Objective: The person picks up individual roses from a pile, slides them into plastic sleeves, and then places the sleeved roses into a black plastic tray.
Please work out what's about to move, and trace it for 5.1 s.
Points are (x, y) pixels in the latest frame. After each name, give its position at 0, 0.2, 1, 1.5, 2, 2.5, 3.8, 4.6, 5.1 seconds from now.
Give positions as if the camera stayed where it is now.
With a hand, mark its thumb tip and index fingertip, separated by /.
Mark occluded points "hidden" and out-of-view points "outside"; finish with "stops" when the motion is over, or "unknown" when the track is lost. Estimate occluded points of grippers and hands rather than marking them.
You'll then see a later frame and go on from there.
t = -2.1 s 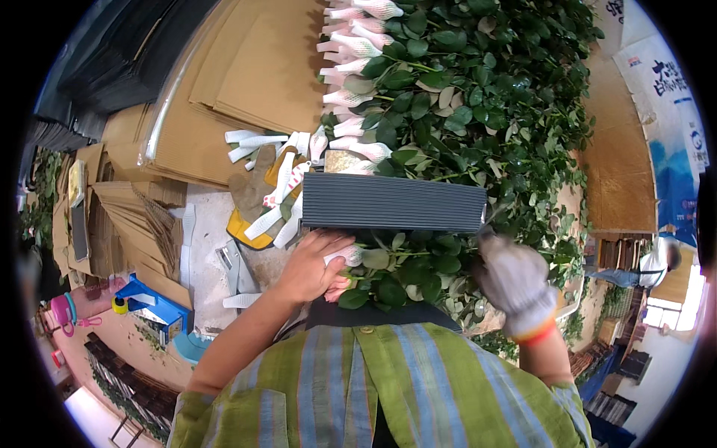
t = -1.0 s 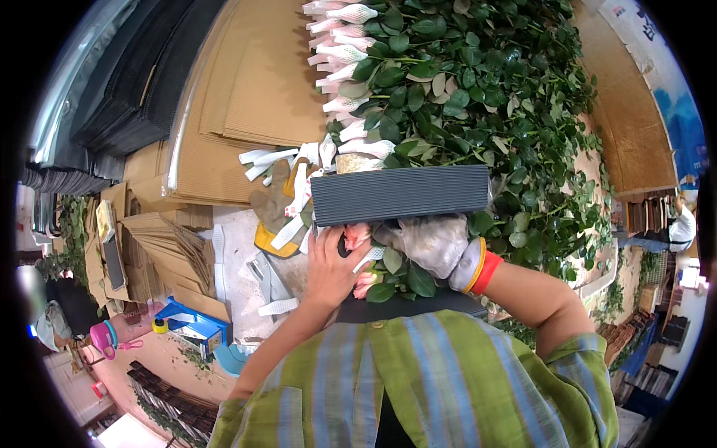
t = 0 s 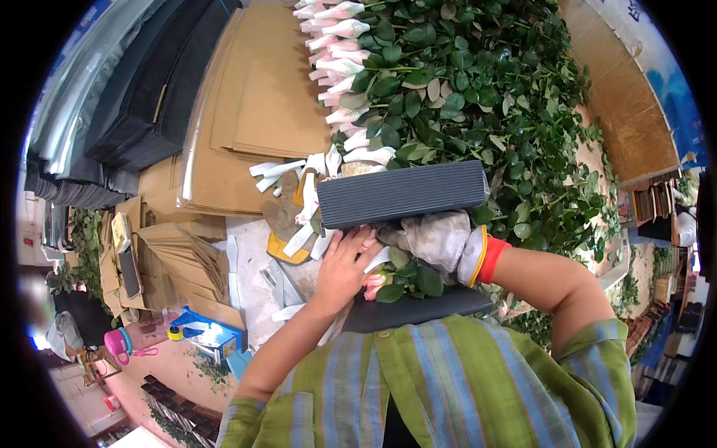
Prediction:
black corrugated paper sheet: hidden hidden hidden hidden hidden hidden (74, 111) (392, 156) (407, 171)
white mesh bud sleeve: (378, 259) (374, 259) (284, 301) stops
left hand: (374, 266)/(379, 244) (372, 267)/(376, 246) (374, 268)/(372, 243) (372, 273)/(368, 249) (375, 287)/(374, 259) (378, 285)/(378, 259) (390, 279)/(392, 254) (364, 276)/(366, 255) (392, 291)/(392, 236)
right hand: (404, 235)/(384, 229) (400, 229)/(382, 224) (403, 260)/(395, 251) (404, 257)/(397, 247) (394, 278)/(390, 273) (398, 293)/(413, 285) (203, 177)/(150, 123) (461, 274)/(442, 271) (395, 280)/(360, 230)

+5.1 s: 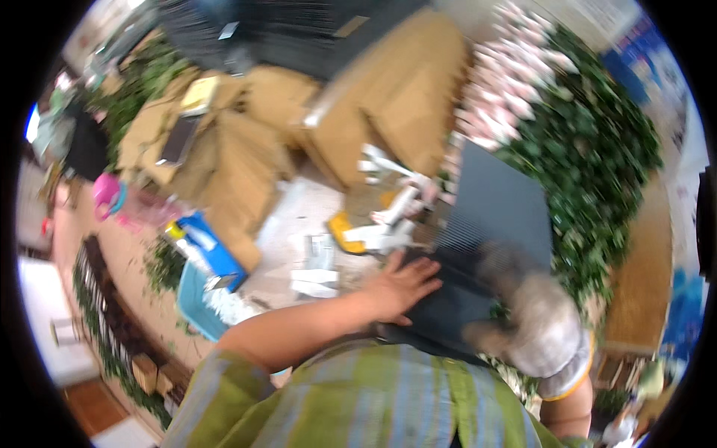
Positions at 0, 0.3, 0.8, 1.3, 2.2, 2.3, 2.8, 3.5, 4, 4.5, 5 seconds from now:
black corrugated paper sheet: (487, 241) (481, 237) (468, 236) (475, 247) (465, 222) (465, 228) (463, 249) (468, 252) (461, 248) (471, 250) (471, 263)
small brown cardboard piece: hidden hidden (476, 303) (441, 306) (398, 316) (403, 304) (405, 283) (412, 277) (406, 281) (414, 274) (419, 282)
pink rose with leafy stem: hidden hidden hidden hidden hidden hidden hidden (422, 326) (388, 314) (402, 315) (406, 321)
pink rose with leafy stem: hidden hidden hidden hidden hidden hidden hidden hidden hidden (629, 226) (588, 141)
pink rose with leafy stem: hidden hidden hidden hidden hidden hidden hidden hidden hidden (603, 217) (478, 229)
white mesh bud sleeve: hidden hidden hidden hidden hidden hidden hidden hidden hidden (624, 220) (574, 131)
white mesh bud sleeve: hidden hidden hidden hidden hidden hidden hidden (421, 325) (386, 313) (399, 313) (403, 320)
left hand: (404, 323)/(436, 280) (423, 336)/(445, 291) (408, 320)/(440, 276) (394, 315)/(429, 278) (392, 306)/(420, 283) (380, 307)/(409, 288) (376, 312)/(401, 291) (378, 311)/(394, 300) (369, 317)/(390, 308) (384, 316)/(401, 299) (388, 321)/(402, 311)
right hand: (473, 319)/(481, 268) (308, 251)/(283, 222) (517, 305)/(499, 264) (457, 300)/(450, 310) (465, 293)/(470, 266) (475, 273)/(476, 259) (538, 278)/(539, 274) (502, 355)/(507, 333) (520, 267)/(520, 257) (616, 311)/(631, 294) (612, 263)/(625, 231)

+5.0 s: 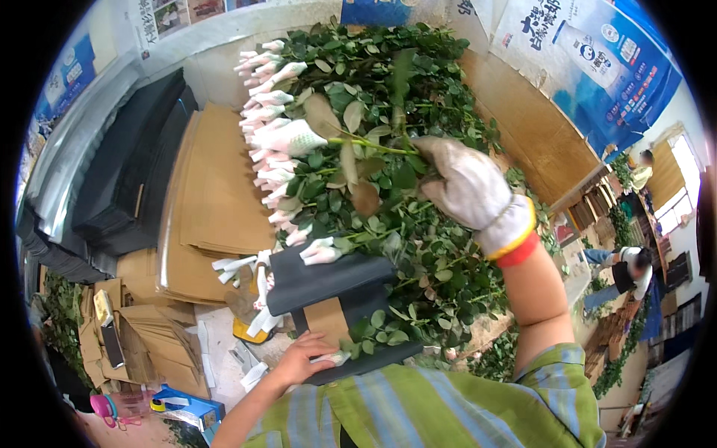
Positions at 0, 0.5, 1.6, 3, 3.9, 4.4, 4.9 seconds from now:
small brown cardboard piece: (327, 323) (315, 319) (322, 308) hidden hidden hidden hidden
pink rose with leafy stem: (294, 138) hidden hidden (333, 350) (315, 348) (334, 343) (332, 344)
pink rose with leafy stem: (323, 255) (323, 255) (325, 325) (335, 330) stops
pink rose with leafy stem: (319, 245) (319, 245) (319, 315) (320, 319) (315, 316) stops
white mesh bud sleeve: (288, 138) hidden hidden hidden (311, 351) (329, 345) (263, 347)
left hand: (332, 366)/(335, 351) (325, 372)/(330, 355) (332, 367)/(327, 344) (313, 325)/(309, 319) (303, 362)/(298, 355) (314, 354)/(312, 349) (330, 371)/(324, 363)
right hand: (429, 180)/(412, 147) (406, 323)/(390, 307) (405, 306)/(391, 292) (361, 348)/(341, 312) (361, 345)/(341, 305) (359, 331)/(355, 324) (361, 345)/(349, 332)

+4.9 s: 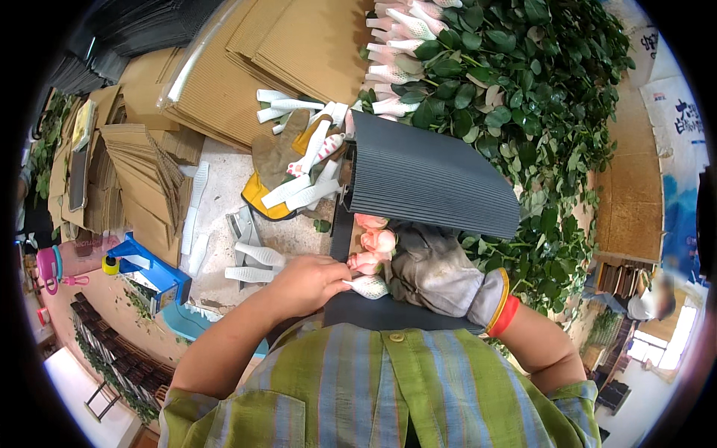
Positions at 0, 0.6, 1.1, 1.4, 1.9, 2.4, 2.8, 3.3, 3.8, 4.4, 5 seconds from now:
pink rose with leafy stem: (365, 262) (350, 274) (353, 270) (355, 270) (357, 269) hidden hidden hidden hidden hidden hidden
pink rose with leafy stem: (379, 240) (378, 241) (378, 244) (374, 244) (370, 244) (366, 244) (363, 246) hidden hidden hidden hidden
white mesh bud sleeve: (366, 287) (287, 252) (287, 252) (287, 252) hidden hidden hidden hidden hidden hidden hidden
left hand: (346, 293)/(343, 279) (349, 300)/(373, 261) (347, 293)/(362, 260) (352, 290)/(366, 260) (345, 290)/(359, 265) (355, 279)/(356, 267) (354, 278)/(358, 259) (355, 267)/(369, 234) (340, 261)/(349, 228) (345, 256)/(357, 236) (339, 245)/(347, 228)
right hand: (399, 282)/(394, 258) (407, 285)/(403, 274) (399, 249)/(402, 242) (382, 245)/(384, 236) (398, 259)/(395, 248) (397, 259)/(400, 255) (399, 254)/(410, 246) (403, 239)/(406, 239) (469, 262)/(471, 266) (520, 99)/(519, 90) (551, 81)/(558, 61)

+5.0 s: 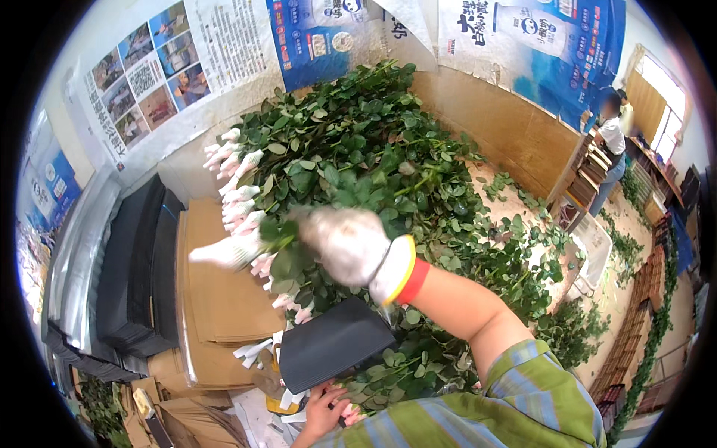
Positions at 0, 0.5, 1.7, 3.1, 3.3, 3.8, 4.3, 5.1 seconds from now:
pink rose with leafy stem: (230, 253) (255, 328) (305, 320) stops
pink rose with leafy stem: hidden hidden (382, 399) (336, 382) (334, 381) (340, 383) stops
white mesh bud sleeve: hidden hidden (376, 404) (361, 389) (362, 392) (366, 394) outside hidden
left hand: (349, 403)/(344, 391) (349, 396)/(337, 375) (355, 396)/(345, 376) (355, 392)/(354, 381) (356, 394)/(353, 383) (359, 397)/(351, 384) (317, 423)/(305, 402) (370, 414)/(355, 394)
right hand: (323, 246)/(311, 235) (328, 293)/(329, 290) (459, 335)/(450, 304) (358, 381)/(350, 376) (355, 374)/(334, 367) (347, 376)/(338, 357) (381, 388)/(362, 378) (354, 387)/(355, 380)

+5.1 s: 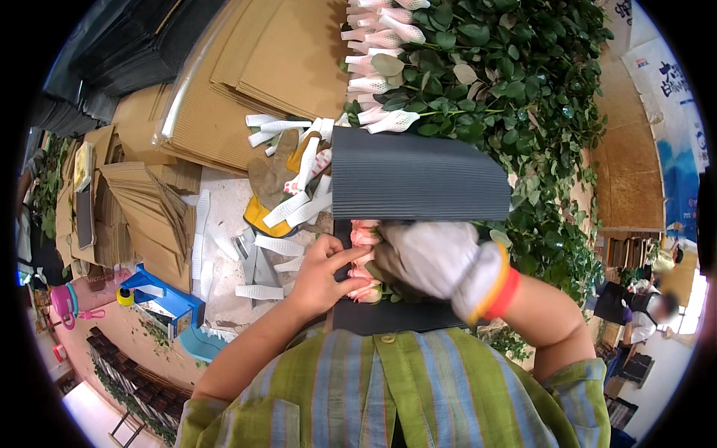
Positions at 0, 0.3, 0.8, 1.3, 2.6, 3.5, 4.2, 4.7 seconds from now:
black corrugated paper sheet: (417, 185) (417, 185) (422, 181) (421, 312) (408, 261) (411, 287) (390, 240) (378, 240)
small brown cardboard piece: hidden hidden hidden hidden (124, 260) (368, 254) (358, 242) (346, 237)
left hand: (365, 286)/(367, 251) (365, 285)/(369, 250) (365, 280)/(370, 248) (354, 262)/(360, 243) (361, 296)/(367, 278) (343, 275)/(354, 268) (337, 267)/(357, 256) (334, 266)/(347, 254)
right hand: (392, 249)/(397, 239) (402, 271)/(403, 264) (505, 187)/(501, 144) (391, 296)/(364, 242) (163, 278)/(143, 263) (436, 234)/(449, 224) (455, 184)/(454, 177) (471, 104)/(469, 94)

